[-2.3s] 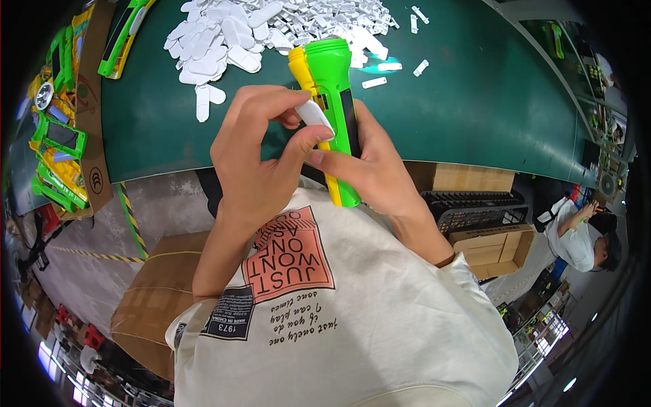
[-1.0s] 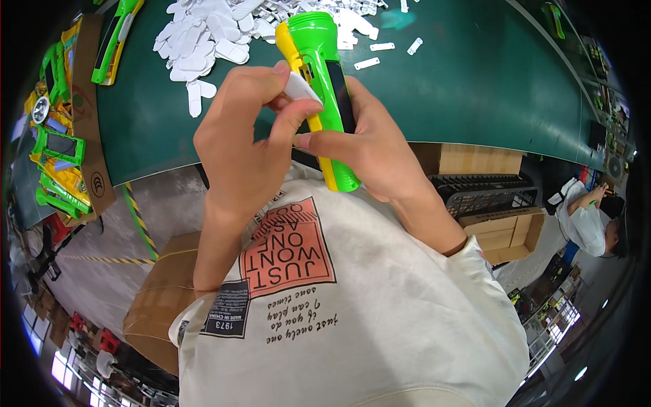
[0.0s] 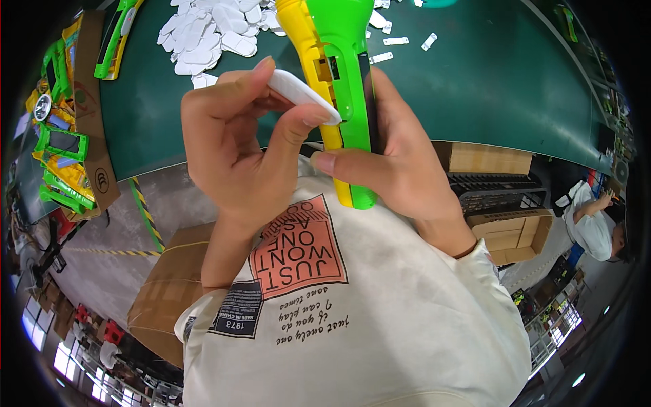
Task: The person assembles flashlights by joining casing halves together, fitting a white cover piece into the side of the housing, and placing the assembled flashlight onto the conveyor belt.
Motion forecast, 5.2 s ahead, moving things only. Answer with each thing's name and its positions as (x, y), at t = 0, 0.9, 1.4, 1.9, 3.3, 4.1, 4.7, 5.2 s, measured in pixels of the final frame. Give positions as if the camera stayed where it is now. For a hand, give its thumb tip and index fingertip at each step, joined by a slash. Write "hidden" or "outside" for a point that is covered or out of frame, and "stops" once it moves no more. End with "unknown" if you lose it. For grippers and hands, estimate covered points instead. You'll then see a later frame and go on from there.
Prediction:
green and yellow flashlight: (344, 92) (339, 100) (344, 106) (343, 109) (366, 110) (374, 98) (350, 100) (349, 102)
white oval cover piece: (304, 97) (296, 172) (311, 197) (312, 204) (331, 207) (315, 141) (296, 120) (322, 148)
left hand: (318, 107)/(265, 66) (247, 191)/(285, 136) (306, 192)/(289, 179) (315, 198)/(311, 178) (301, 217)/(302, 210) (297, 144)/(287, 131) (287, 130)/(256, 80) (291, 143)/(277, 128)
right hand: (320, 160)/(329, 82) (329, 176)/(352, 70) (334, 184)/(350, 76) (329, 187)/(351, 80) (337, 182)/(362, 81) (337, 167)/(364, 75) (328, 171)/(344, 76) (330, 170)/(341, 83)

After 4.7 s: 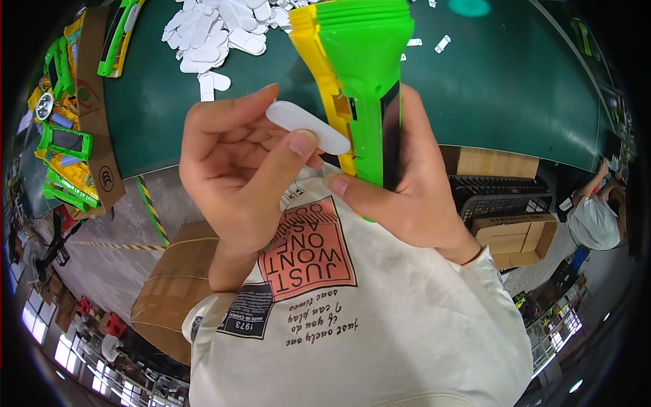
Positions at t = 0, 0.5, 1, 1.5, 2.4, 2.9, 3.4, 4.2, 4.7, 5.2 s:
green and yellow flashlight: (364, 107) (363, 107) (369, 115) (366, 117) (352, 124) (350, 114) (354, 123) (354, 117) (358, 119) (365, 106)
white oval cover piece: (308, 127) (335, 159) (334, 196) (343, 191) (347, 182) (338, 160) (341, 122) (339, 116) (335, 127) (343, 130)
left hand: (299, 138)/(267, 84) (303, 151)/(289, 138) (294, 216)/(308, 187) (310, 205)/(322, 199) (280, 185)/(322, 184) (306, 150)/(317, 133) (324, 134)/(332, 85) (338, 138)/(337, 86) (336, 130)/(307, 83) (347, 130)/(311, 73)
right hand: (339, 179)/(358, 80) (341, 177)/(354, 87) (351, 184)/(369, 84) (360, 184)/(368, 87) (364, 188)/(359, 88) (355, 174)/(354, 87) (346, 174)/(336, 107) (346, 171)/(340, 105) (343, 179)/(343, 93) (348, 171)/(358, 78)

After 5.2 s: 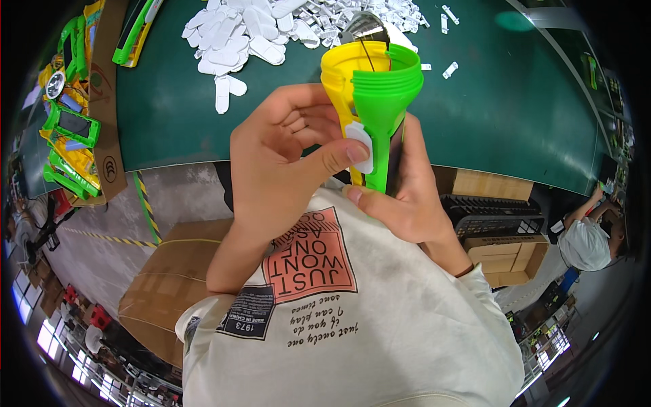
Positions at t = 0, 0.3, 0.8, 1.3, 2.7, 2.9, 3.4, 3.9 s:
green and yellow flashlight: (378, 127) (377, 130) (367, 132) (368, 129) (375, 154) (374, 158) (374, 161) (398, 138)
white oval cover piece: (358, 148) (357, 152) (347, 158) (351, 139) (364, 150) (363, 151) (373, 182) (402, 121)
left hand: (362, 148)/(333, 91) (362, 151)/(346, 100) (348, 154)/(329, 82) (347, 128)/(334, 79) (407, 137)/(339, 139) (408, 130)/(335, 145) (390, 114)/(344, 143) (388, 215)/(335, 208)
right hand: (355, 185)/(373, 100) (353, 187)/(371, 103) (347, 197)/(363, 109) (345, 180)/(362, 104) (411, 124)/(358, 130) (410, 130)/(353, 136) (414, 128)/(352, 146) (431, 95)/(363, 121)

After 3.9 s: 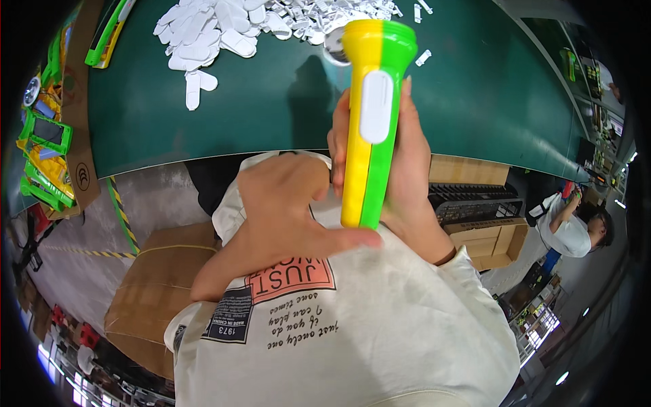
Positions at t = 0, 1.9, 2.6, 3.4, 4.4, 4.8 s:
green and yellow flashlight: (372, 124) (367, 121) (361, 126) (363, 143) (361, 132) (346, 132)
left hand: (368, 201)/(311, 198) (276, 123)/(290, 178) (322, 155)/(304, 119) (334, 170)/(314, 129) (315, 155)/(310, 116) (328, 154)/(310, 114)
right hand: (405, 80)/(336, 108) (394, 141)/(361, 57) (387, 162)/(397, 60) (453, 119)/(432, 111) (478, 142)/(451, 95) (441, 110)/(426, 88)

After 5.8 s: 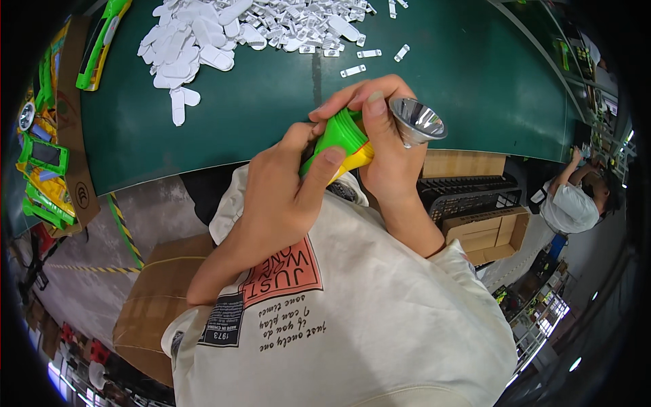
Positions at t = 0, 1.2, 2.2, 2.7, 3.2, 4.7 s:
green and yellow flashlight: (331, 153) (301, 185) (317, 174) (318, 173) (350, 146) (294, 198)
left hand: (338, 154)/(322, 138) (320, 179)/(305, 137) (329, 191)/(312, 151) (335, 192)/(318, 144) (320, 199)/(300, 129) (282, 152)/(282, 139)
right hand: (363, 95)/(357, 98) (296, 114)/(312, 137) (319, 109)/(327, 106) (333, 120)/(319, 76) (460, 81)/(422, 40) (263, 133)/(261, 169)

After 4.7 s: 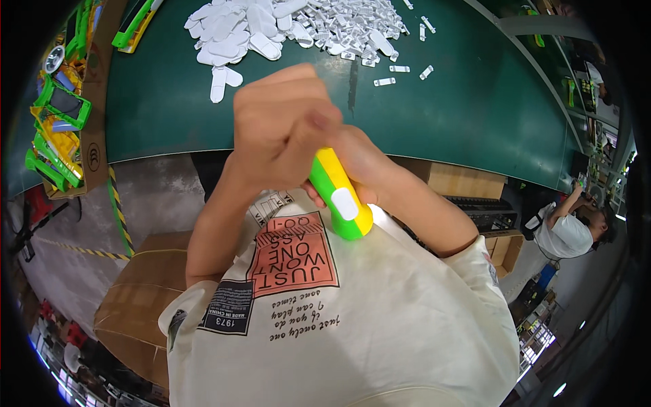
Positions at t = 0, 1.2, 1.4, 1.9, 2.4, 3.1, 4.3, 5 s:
green and yellow flashlight: (332, 183) (326, 93) (348, 94) (410, 103) (423, 105) (402, 96) (411, 107) (412, 108)
white oval cover piece: (345, 203) (342, 87) (341, 68) hidden hidden hidden hidden hidden
small white switch piece: hidden hidden hidden hidden hidden (388, 61) (422, 90) (423, 91)
left hand: (347, 131)/(335, 125) (271, 166)/(262, 173) (342, 181)/(317, 182) (241, 24)/(240, 22) (317, 20)/(324, 6) (381, 65)/(382, 62) (410, 92)/(420, 77) (417, 88)/(426, 82)
right hand: (304, 123)/(295, 156) (368, 117)/(323, 96) (400, 70)/(332, 62) (447, 82)/(393, 66) (458, 92)/(412, 71) (435, 81)/(389, 64) (443, 88)/(399, 76) (448, 91)/(395, 79)

